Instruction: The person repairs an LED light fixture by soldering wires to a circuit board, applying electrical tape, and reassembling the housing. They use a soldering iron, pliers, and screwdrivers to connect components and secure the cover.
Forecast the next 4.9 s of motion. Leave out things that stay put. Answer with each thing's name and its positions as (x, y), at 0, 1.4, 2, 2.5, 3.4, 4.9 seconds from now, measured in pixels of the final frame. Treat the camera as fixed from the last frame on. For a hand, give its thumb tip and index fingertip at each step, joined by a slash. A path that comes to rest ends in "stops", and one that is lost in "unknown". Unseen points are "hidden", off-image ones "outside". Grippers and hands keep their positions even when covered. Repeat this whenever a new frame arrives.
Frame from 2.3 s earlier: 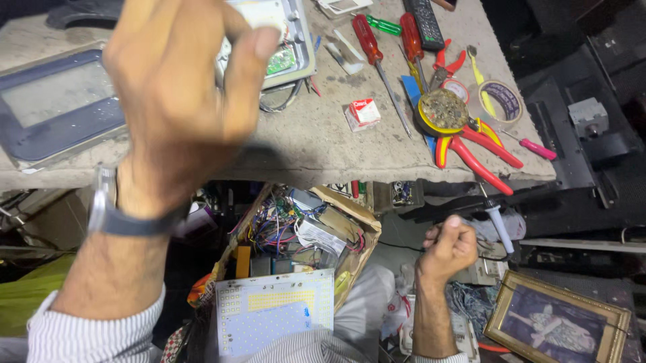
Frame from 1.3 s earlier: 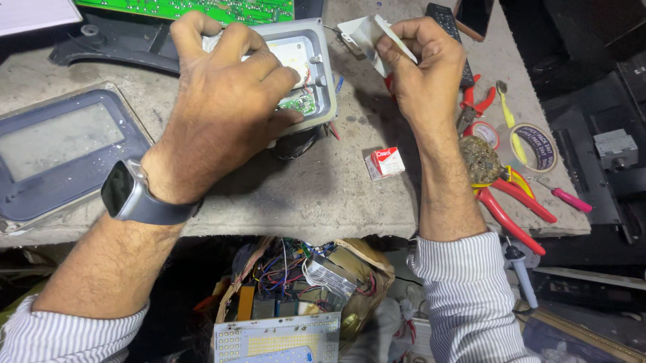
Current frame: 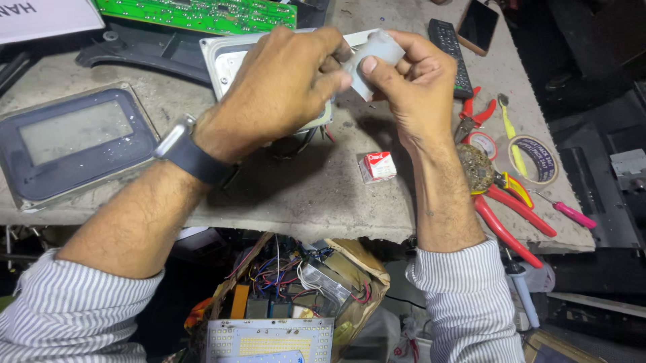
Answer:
small green driver circuit board: hidden (292, 96) (292, 99) (287, 86) (288, 82) (293, 88)
translucent grey insulating sheet: (371, 61) (339, 98) (330, 111) (319, 110) (303, 111) (298, 116)
left hand: (343, 81)/(334, 55) (272, 92)/(287, 22) (283, 117)/(296, 35) (273, 102)/(279, 9) (260, 88)/outside (280, 98)/(291, 24)
right hand: (374, 62)/(380, 39) (341, 98)/(349, 93) (333, 112)/(351, 117) (325, 116)/(334, 102) (309, 107)/(325, 93) (307, 100)/(315, 109)

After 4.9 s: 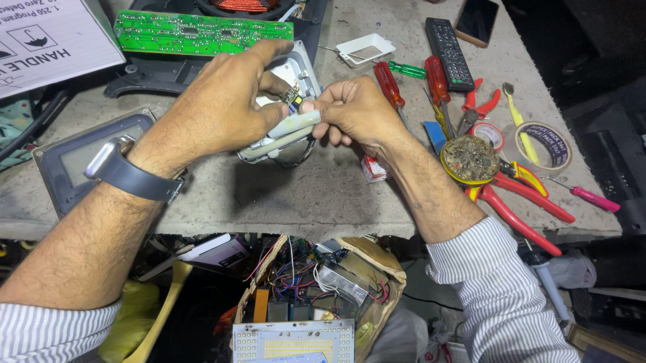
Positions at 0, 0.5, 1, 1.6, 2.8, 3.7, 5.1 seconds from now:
grey LED floodlight housing: (278, 99) (278, 99) (276, 102) (279, 96) (261, 92) (258, 89) (264, 89)
small green driver circuit board: (292, 98) (289, 105) (293, 112) (293, 102) (294, 115) (298, 115) hidden
left hand: (280, 108)/(284, 40) (275, 97)/(298, 50) (281, 103)/(300, 49) (273, 101)/(277, 53) (275, 110)/(289, 78) (284, 136)/(279, 119) (288, 123)/(283, 115)
right hand: (307, 108)/(316, 116) (307, 103)/(311, 106) (313, 104)/(310, 100) (304, 129)/(300, 95) (309, 114)/(309, 103) (309, 124)/(304, 105) (306, 121)/(303, 103)

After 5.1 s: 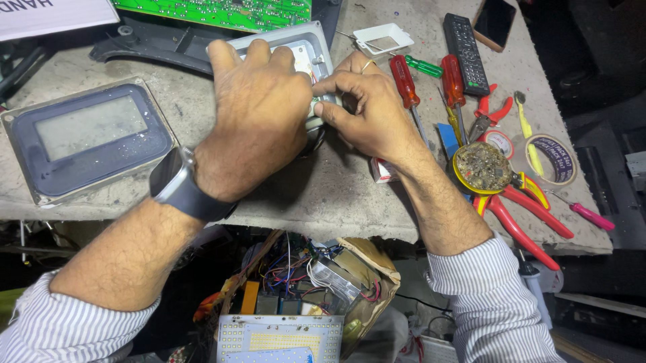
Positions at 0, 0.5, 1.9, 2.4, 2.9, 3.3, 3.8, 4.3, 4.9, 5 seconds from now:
grey LED floodlight housing: (283, 71) (255, 78) (270, 81) (277, 79) (279, 79) (280, 78) (281, 83) (273, 92) (285, 94) (276, 105)
left hand: (301, 110)/(296, 101) (320, 105)/(316, 93) (291, 107)/(302, 94) (290, 108)/(302, 100) (290, 117)/(296, 100) (290, 110)/(297, 93) (283, 121)/(296, 112) (237, 72)/(214, 24) (253, 116)/(241, 55) (247, 128)/(233, 70)
right hand: (319, 110)/(318, 90) (334, 102)/(336, 90) (332, 98)/(327, 72) (324, 109)/(314, 90) (325, 115)/(325, 101) (325, 116)/(331, 108) (329, 109)/(330, 80) (321, 112)/(338, 45) (350, 83)/(343, 71) (348, 85)/(340, 73)

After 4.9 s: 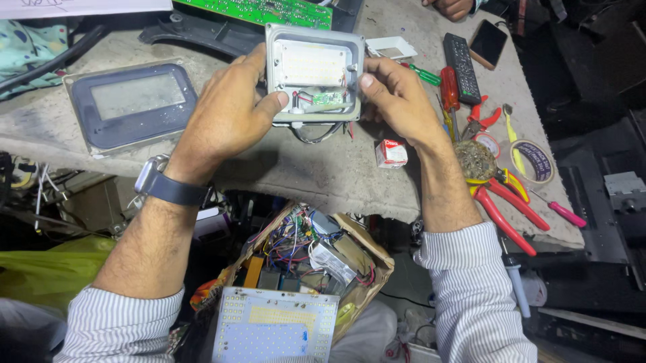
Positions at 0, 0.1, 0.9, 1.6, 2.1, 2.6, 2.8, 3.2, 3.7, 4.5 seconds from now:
grey LED floodlight housing: (315, 76) (309, 82) (296, 121) (295, 120) (292, 127) stops
glass cover with dark border: (136, 101) (136, 101) (136, 101) (136, 101) (151, 96) (168, 66) (173, 52) (139, 82) (152, 69) (141, 72)
thin rectangular metal frame: (136, 105) (136, 105) (136, 105) (136, 105) (150, 100) (165, 70) (169, 57) (135, 85) (140, 76) (82, 83)
left hand: (281, 97)/(276, 45) (275, 107)/(268, 58) (272, 126)/(260, 106) (234, 122)/(207, 75) (156, 151)/(123, 32) (187, 121)/(154, 42) (208, 102)/(152, 18) (77, 102)/(64, 71) (56, 43)/(77, 19) (40, 43)/(80, 20)
right hand: (363, 80)/(356, 70) (362, 81)/(354, 72) (333, 134)/(329, 109) (327, 135)/(323, 125) (372, 123)/(377, 103) (272, 153)/(290, 120) (204, 98)/(233, 65) (194, 115)/(189, 106) (193, 84)/(190, 68) (199, 74)/(215, 40)

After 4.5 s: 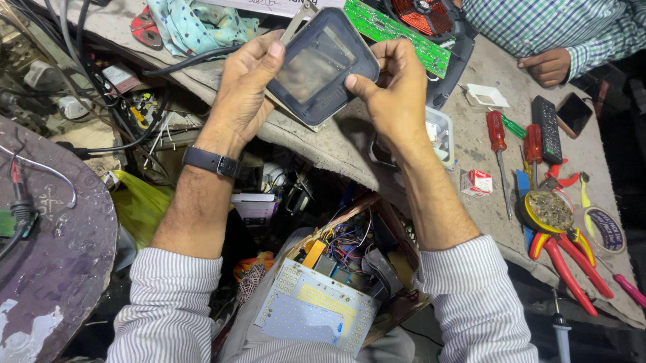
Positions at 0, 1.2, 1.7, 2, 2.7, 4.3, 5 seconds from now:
glass cover with dark border: (318, 67) hidden hidden (325, 203) (379, 172) (394, 230) (333, 105)
thin rectangular metal frame: (308, 65) hidden (295, 78) stops
light teal dotted cloth: (197, 27) (327, 66) (349, 152) (291, 138) (344, 228) (351, 181) hidden
left hand: (282, 32)/(298, 22) outside (353, 62)/(355, 20) (216, 48)/(209, 60) (324, 139)/(324, 123) (347, 94)/(343, 104) unknown
right hand: (348, 78)/(371, 56) (447, 99)/(454, 93) (341, 201)/(343, 184) (353, 220)/(355, 178) (434, 191)/(396, 133) (486, 212)/(409, 174) (319, 146)/(342, 100)

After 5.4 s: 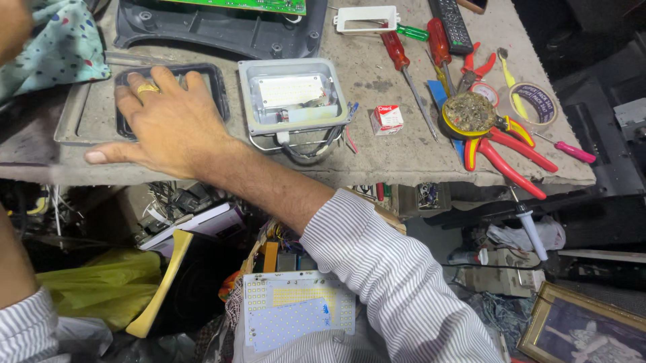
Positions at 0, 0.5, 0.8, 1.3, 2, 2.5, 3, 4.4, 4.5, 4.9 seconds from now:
white plastic reflector frame: (366, 19) (366, 19) (367, 22) (326, 43) (294, 87) (290, 89) stops
glass cover with dark border: (172, 98) (136, 83) stops
right hand: (101, 157)/(125, 91) (359, 23)/outside (370, 44)/outside (343, 82)/(334, 19) (316, 118)/(296, 66) (335, 84)/(319, 60) (333, 82)/(321, 67) (333, 78)/(322, 67) (332, 77)/(322, 65) (335, 85)/(327, 73)

